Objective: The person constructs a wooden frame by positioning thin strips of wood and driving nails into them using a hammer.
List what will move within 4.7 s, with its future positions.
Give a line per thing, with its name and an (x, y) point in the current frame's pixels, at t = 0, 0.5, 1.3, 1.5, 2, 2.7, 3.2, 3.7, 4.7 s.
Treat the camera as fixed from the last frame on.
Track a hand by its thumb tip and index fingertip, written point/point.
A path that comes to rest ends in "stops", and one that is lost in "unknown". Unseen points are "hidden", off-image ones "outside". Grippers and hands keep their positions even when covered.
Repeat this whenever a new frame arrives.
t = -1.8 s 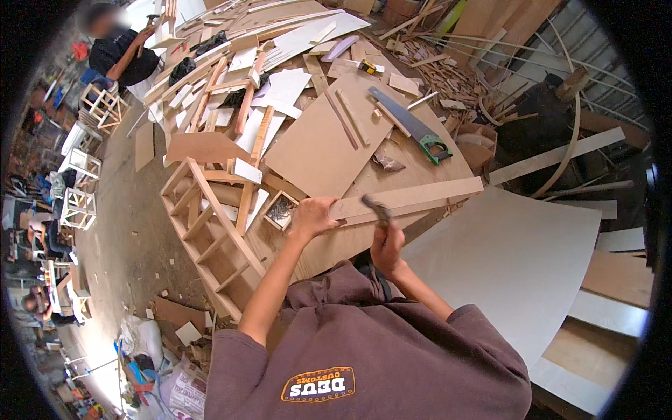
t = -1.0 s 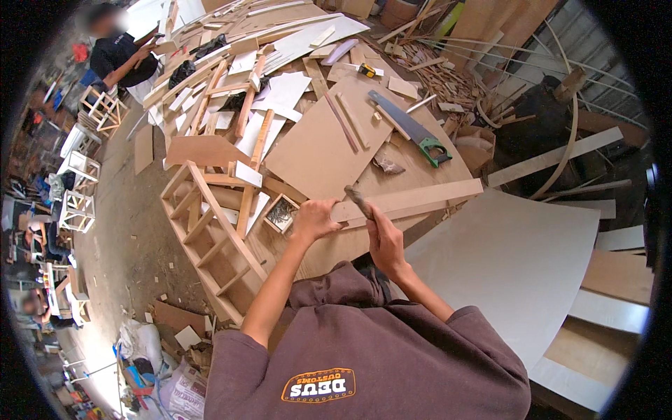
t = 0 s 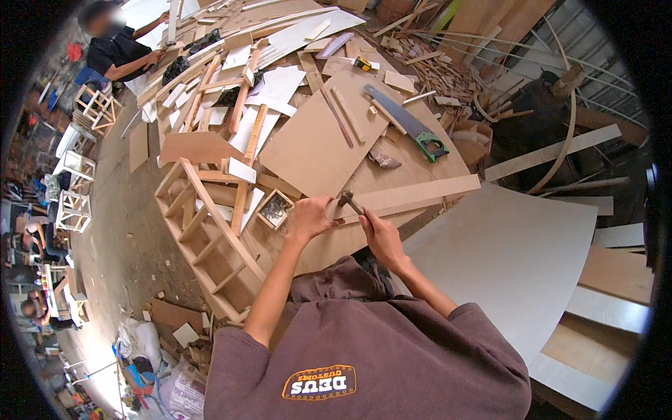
claw hammer: (357, 209) (442, 165) (431, 73) (424, 69) (401, 82) (401, 120) (386, 163) (382, 158) (382, 166)
long wooden frame with one crossbar: (401, 199) (408, 164) (303, 53) (302, 55) (317, 84) (324, 113) (315, 167) (331, 176) (360, 224)
left hand: (343, 222)/(331, 200) (353, 205)/(334, 179) (325, 145)/(319, 127) (317, 141)/(319, 131) (323, 136)/(322, 146) (345, 166)/(340, 174) (329, 234)/(306, 226) (297, 252)/(283, 232) (291, 248)/(291, 214)
right hand: (361, 221)/(364, 209) (442, 177)/(443, 172) (422, 102)/(428, 78) (413, 97)/(417, 74) (396, 93)/(400, 94) (396, 132)/(395, 129) (389, 170)/(391, 168) (378, 159)/(381, 143) (341, 221)/(347, 213)

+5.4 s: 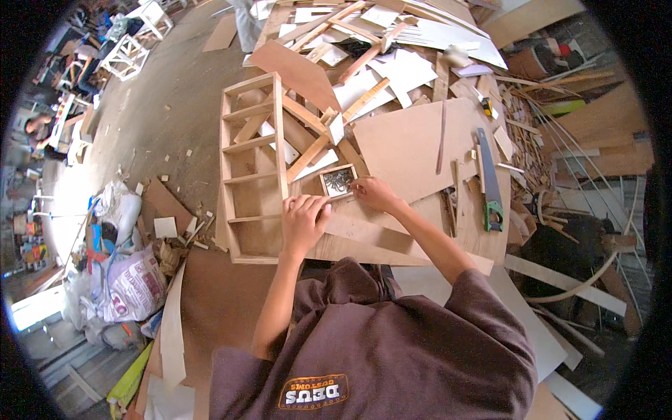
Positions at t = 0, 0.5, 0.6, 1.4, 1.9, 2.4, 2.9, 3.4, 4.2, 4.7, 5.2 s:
claw hammer: (452, 209) (452, 209) (452, 209) (452, 209) (452, 209) (452, 209) (452, 209) (440, 205) (474, 226) (434, 227) (438, 227)
long wooden frame with one crossbar: (383, 240) (376, 247) (375, 248) (376, 237) (392, 241) (392, 241) (392, 241) (392, 241) (436, 240) (443, 235) (450, 235)
small metal nail: hidden hidden hidden hidden (364, 167) (379, 205) (423, 214) (420, 217) (429, 211) (398, 228) (402, 225)
left hand: (330, 207)/(327, 201) (329, 210)/(326, 204) (329, 210)/(327, 204) (331, 208)/(329, 201) (325, 191)/(325, 184) (372, 213)/(376, 202) (423, 216)/(422, 213) (422, 224)/(417, 221) (431, 214)/(427, 210) (400, 233)/(401, 228) (402, 227)/(403, 222)
right hand: (357, 193)/(354, 189) (343, 186)/(345, 187) (344, 185)/(346, 187) (345, 186)/(350, 183) (360, 170)/(367, 164) (380, 204)/(388, 195) (444, 209)/(446, 207) (435, 208)/(438, 205) (468, 233)/(475, 230) (426, 231)/(432, 229) (429, 230)/(432, 230)

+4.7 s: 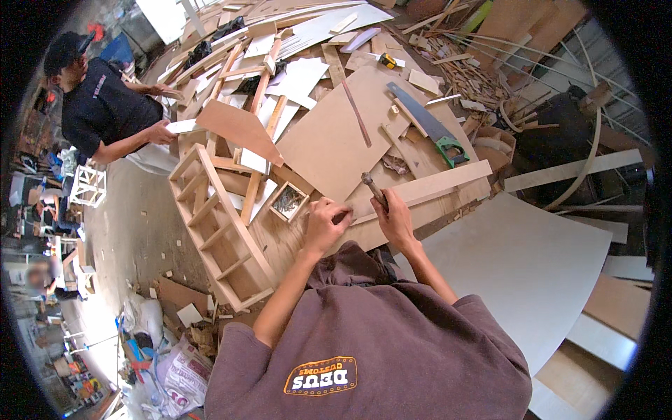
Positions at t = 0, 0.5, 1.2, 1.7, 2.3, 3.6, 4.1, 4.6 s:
claw hammer: (377, 193) (381, 191) (381, 206) (373, 217) (376, 215) (372, 211) (371, 215) (394, 209)
right hand: (373, 201)/(380, 195) (376, 198)/(381, 197) (378, 213)/(381, 205) (374, 227)/(377, 214) (376, 225)/(380, 213) (374, 223)/(376, 211) (378, 225)/(379, 215) (386, 221)/(387, 211)

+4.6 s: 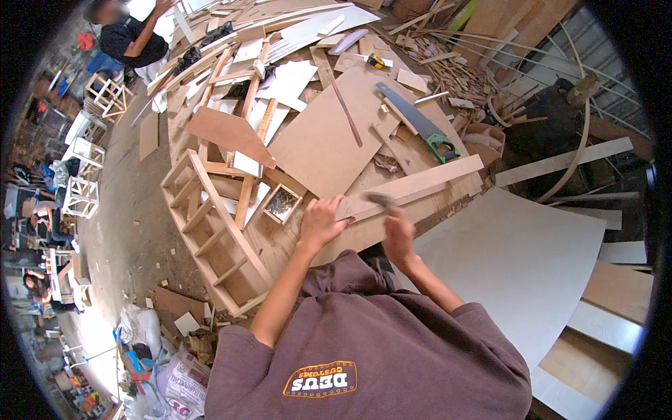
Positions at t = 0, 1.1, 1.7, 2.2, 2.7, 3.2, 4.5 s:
claw hammer: (386, 207) (363, 207) (360, 216) (376, 206) (364, 206) (432, 186) (436, 179)
long wooden frame with one crossbar: (401, 191) (399, 192) (402, 193) (403, 193) (402, 192) (404, 151) (375, 105)
left hand: (351, 222)/(339, 199) (345, 221)/(337, 199) (345, 221)/(338, 199) (347, 221)/(339, 198) (349, 219)/(338, 197) (336, 201)/(315, 172) (317, 170)/(324, 175)
right hand: (379, 218)/(379, 208) (374, 210)/(375, 202) (371, 223)/(372, 215) (373, 219)/(375, 210) (375, 212)/(378, 206) (419, 188)/(421, 194) (415, 180)/(420, 184)

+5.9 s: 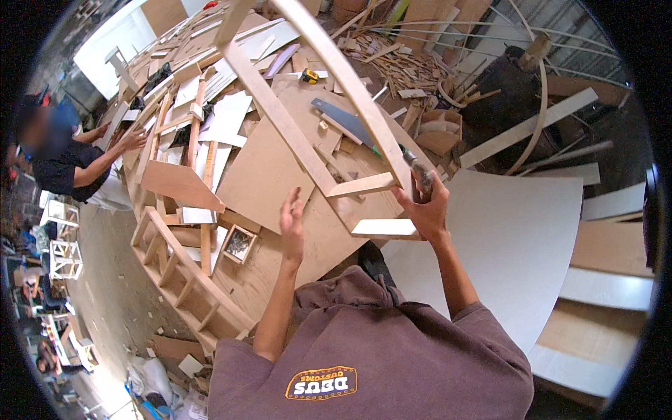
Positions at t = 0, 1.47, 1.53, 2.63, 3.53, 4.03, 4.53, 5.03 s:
claw hammer: (420, 178) (368, 158) (362, 160) (260, 197) stops
long wooden frame with one crossbar: (326, 121) (328, 247) (326, 250) (319, 258) stops
a few small metal nails: hidden hidden hidden hidden hidden (240, 235) (231, 241) (226, 248)
left hand: (300, 203)/(299, 189) (349, 244)/(321, 231) (347, 242)/(318, 231) (241, 281)/(239, 279) (242, 277)/(241, 274) (236, 271)/(235, 269) (229, 245)/(231, 242) (221, 250)/(225, 247)
right hand: (395, 188)/(409, 176) (363, 167)/(364, 159) (362, 169)/(362, 161) (261, 234)/(254, 230) (251, 243)/(252, 237) (238, 235)/(241, 236) (232, 244)/(234, 241) (229, 246)/(230, 245)

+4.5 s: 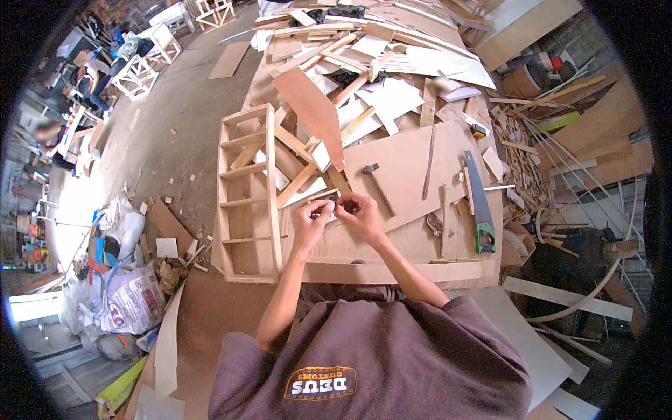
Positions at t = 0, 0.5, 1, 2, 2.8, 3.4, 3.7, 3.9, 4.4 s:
a few small metal nails: (335, 204) (323, 205) (314, 200) (326, 199) (306, 204) (306, 210) (305, 211) (304, 213) (313, 210)
left hand: (331, 206)/(332, 204) (319, 203)/(322, 203) (313, 199)/(317, 200) (322, 199)/(325, 195) (305, 205)/(307, 204) (304, 211)/(306, 210) (304, 211)/(306, 210) (303, 213)/(304, 212) (315, 210)/(315, 210)

